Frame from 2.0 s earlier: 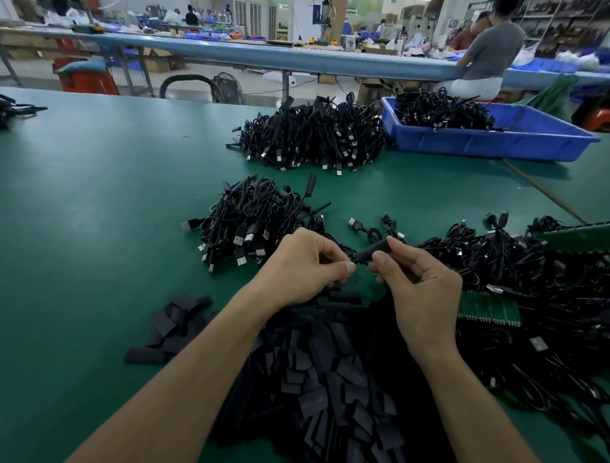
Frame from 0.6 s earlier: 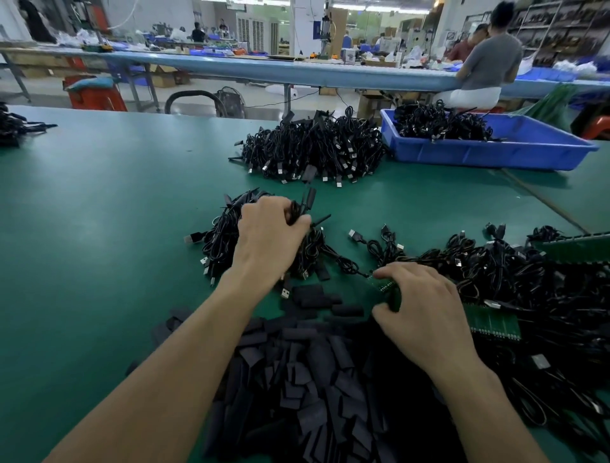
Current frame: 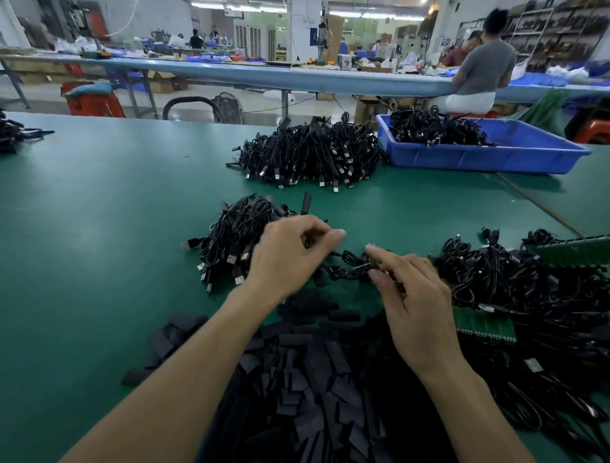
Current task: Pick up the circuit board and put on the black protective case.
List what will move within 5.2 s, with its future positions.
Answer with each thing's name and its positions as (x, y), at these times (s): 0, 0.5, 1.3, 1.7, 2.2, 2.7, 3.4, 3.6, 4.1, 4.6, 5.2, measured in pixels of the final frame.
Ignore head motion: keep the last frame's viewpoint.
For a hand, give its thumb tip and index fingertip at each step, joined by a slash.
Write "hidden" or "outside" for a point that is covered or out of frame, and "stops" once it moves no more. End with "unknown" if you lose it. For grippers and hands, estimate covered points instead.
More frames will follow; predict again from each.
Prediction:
black USB cable with circuit board: (362, 267) (359, 284) (355, 282) (354, 268) (260, 166) (316, 201) (326, 248) (335, 257) (344, 266) (350, 269) (351, 272)
black protective case: hidden hidden hidden hidden hidden hidden hidden (371, 268) (390, 279) (387, 283) (387, 283)
left hand: (342, 231)/(332, 237) (363, 294)/(353, 287) (356, 292)/(349, 292) (353, 274)/(352, 279) (262, 173)/(266, 176) (306, 205)/(313, 177) (325, 250)/(322, 236) (330, 256)/(327, 255) (330, 267)/(335, 266) (337, 272)/(341, 270) (338, 274)/(342, 273)
right hand: (373, 272)/(367, 247) (357, 291)/(367, 281) (357, 287)/(357, 293) (362, 272)/(363, 273) (446, 242)/(453, 241) (375, 296)/(366, 273) (335, 292)/(335, 291) (366, 271)/(365, 257) (369, 272)/(374, 259) (368, 274)/(368, 267) (364, 276)/(367, 263)

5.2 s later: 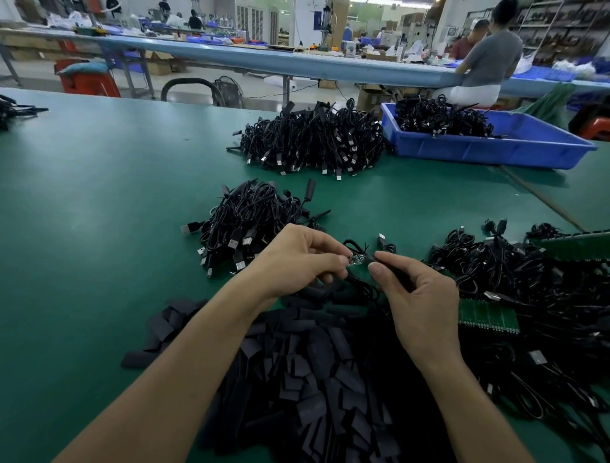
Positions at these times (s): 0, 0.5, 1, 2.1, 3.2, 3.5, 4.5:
black USB cable with circuit board: (356, 260) (347, 274) (351, 273) (352, 271) (350, 269) (291, 214) hidden
black protective case: (393, 272) (375, 279) (376, 277) (372, 261) (397, 247) (306, 199) hidden
left hand: (342, 261)/(347, 261) (341, 272)/(339, 263) (349, 270)/(336, 278) (347, 274)/(345, 281) (335, 283)/(337, 271) (307, 210)/(301, 197) (378, 293)/(379, 258)
right hand: (369, 264)/(373, 251) (357, 279)/(357, 265) (364, 276)/(363, 265) (378, 262)/(388, 245) (402, 252)/(412, 239) (404, 271)/(401, 240) (393, 261)/(400, 252)

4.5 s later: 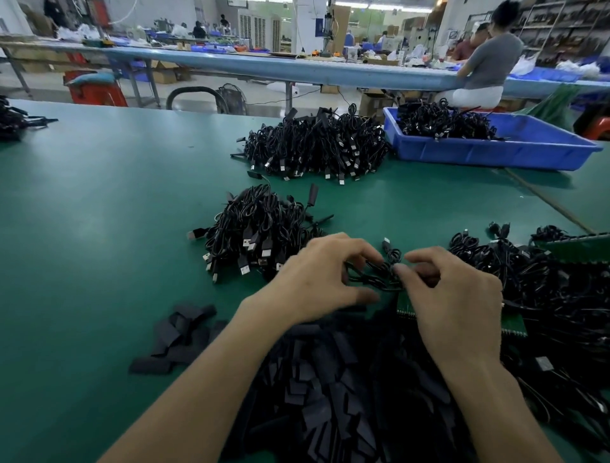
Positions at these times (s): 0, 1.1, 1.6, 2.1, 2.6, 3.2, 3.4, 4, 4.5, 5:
black USB cable with circuit board: hidden (371, 270) (368, 271) (356, 234) (287, 195) (337, 233) (338, 238) (346, 257) (357, 265) (362, 264)
black protective case: hidden hidden hidden hidden hidden hidden (356, 310) (389, 267) (394, 275) (398, 277)
black USB cable with circuit board: hidden (377, 269) (374, 273) (386, 269) (354, 276) (320, 282) (320, 282) (320, 282) hidden hidden
left hand: (381, 297)/(381, 263) (373, 280)/(364, 274) (372, 284)/(365, 284) (360, 240)/(359, 244) (299, 171)/(305, 153) (323, 230)/(335, 226) (330, 235)/(335, 228) (343, 258)/(341, 260) (349, 265)/(349, 269) (354, 264)/(353, 271)
right hand: (396, 265)/(403, 256) (371, 271)/(377, 253) (375, 279)/(370, 266) (394, 258)/(390, 250) (376, 266)/(377, 246) (339, 313)/(333, 293) (343, 311)/(337, 300) (380, 264)/(379, 251) (376, 268)/(379, 258) (375, 268)/(379, 259)

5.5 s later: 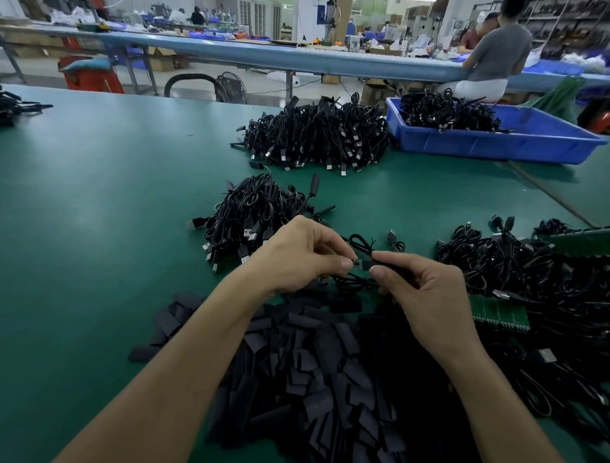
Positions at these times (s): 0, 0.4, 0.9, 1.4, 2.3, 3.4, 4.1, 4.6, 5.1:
left hand: (349, 264)/(355, 263) (354, 270)/(354, 261) (358, 259)/(348, 273) (355, 264)/(350, 275) (356, 269)/(347, 279) (362, 265)/(348, 278) (364, 262)/(348, 277) (364, 266)/(351, 278) (357, 271)/(357, 282)
right hand: (369, 270)/(373, 252) (367, 278)/(363, 261) (374, 268)/(373, 258) (376, 266)/(374, 260) (367, 272)/(368, 259) (369, 270)/(370, 259) (363, 278)/(370, 257) (365, 275)/(370, 260) (360, 277)/(368, 251)

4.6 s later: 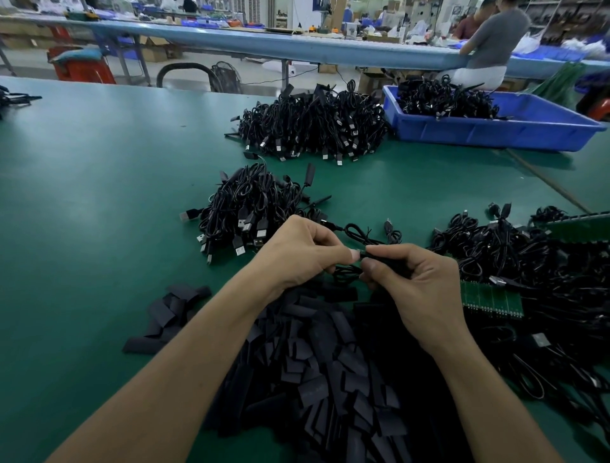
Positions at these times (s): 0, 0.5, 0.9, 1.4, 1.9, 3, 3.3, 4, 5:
black USB cable with circuit board: (361, 254) (356, 260) (362, 247) (364, 244) (354, 242) hidden hidden hidden hidden
black protective case: (387, 263) (384, 262) (380, 236) (382, 233) (405, 227) hidden hidden hidden hidden
black USB cable with circuit board: hidden hidden hidden hidden hidden (398, 206) (383, 212) (329, 220) (352, 245)
black protective case: hidden hidden hidden hidden hidden hidden hidden (353, 265) (389, 256)
left hand: (360, 253)/(348, 266) (354, 258)/(354, 270) (362, 250)/(359, 262) (366, 246)/(366, 258) (344, 268)/(344, 254) (378, 204)/(364, 226) (362, 198)/(360, 220) (315, 209)/(308, 225) (355, 248)/(353, 259)
right hand: (362, 262)/(366, 247) (357, 264)/(364, 238) (383, 243)/(394, 222) (383, 242)/(400, 219) (409, 237)/(412, 221) (388, 238)/(393, 223) (356, 252)/(363, 226) (351, 269)/(358, 272) (364, 256)/(373, 234)

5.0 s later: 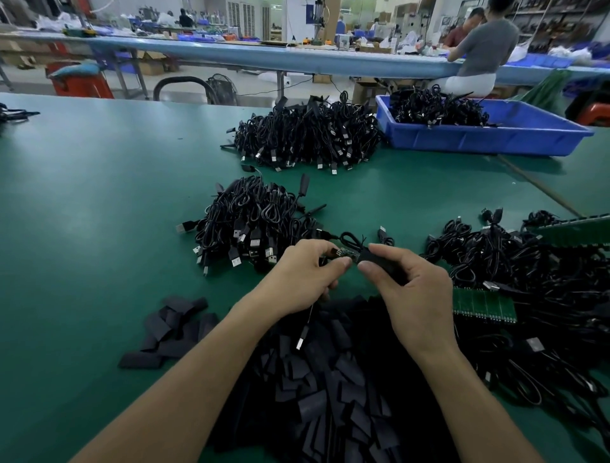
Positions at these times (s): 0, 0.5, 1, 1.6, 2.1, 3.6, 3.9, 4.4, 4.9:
black USB cable with circuit board: (345, 254) (350, 247) (334, 242) (337, 249) (348, 245) (350, 266) stops
black protective case: hidden hidden hidden (349, 277) (384, 262) (375, 272) stops
left hand: (349, 256)/(347, 267) (340, 243)/(342, 261) (329, 236)/(324, 253) (334, 243)/(330, 268) (338, 238)/(338, 265) (348, 260)/(349, 286) (348, 273)/(340, 264) (344, 266)/(338, 267) (345, 268)/(340, 273)
right hand: (357, 265)/(365, 243) (372, 253)/(378, 240) (339, 293)/(337, 275) (344, 286)/(345, 283) (365, 259)/(367, 241) (355, 273)/(353, 255) (359, 266)/(357, 254) (358, 266)/(360, 257) (357, 271)/(357, 253)

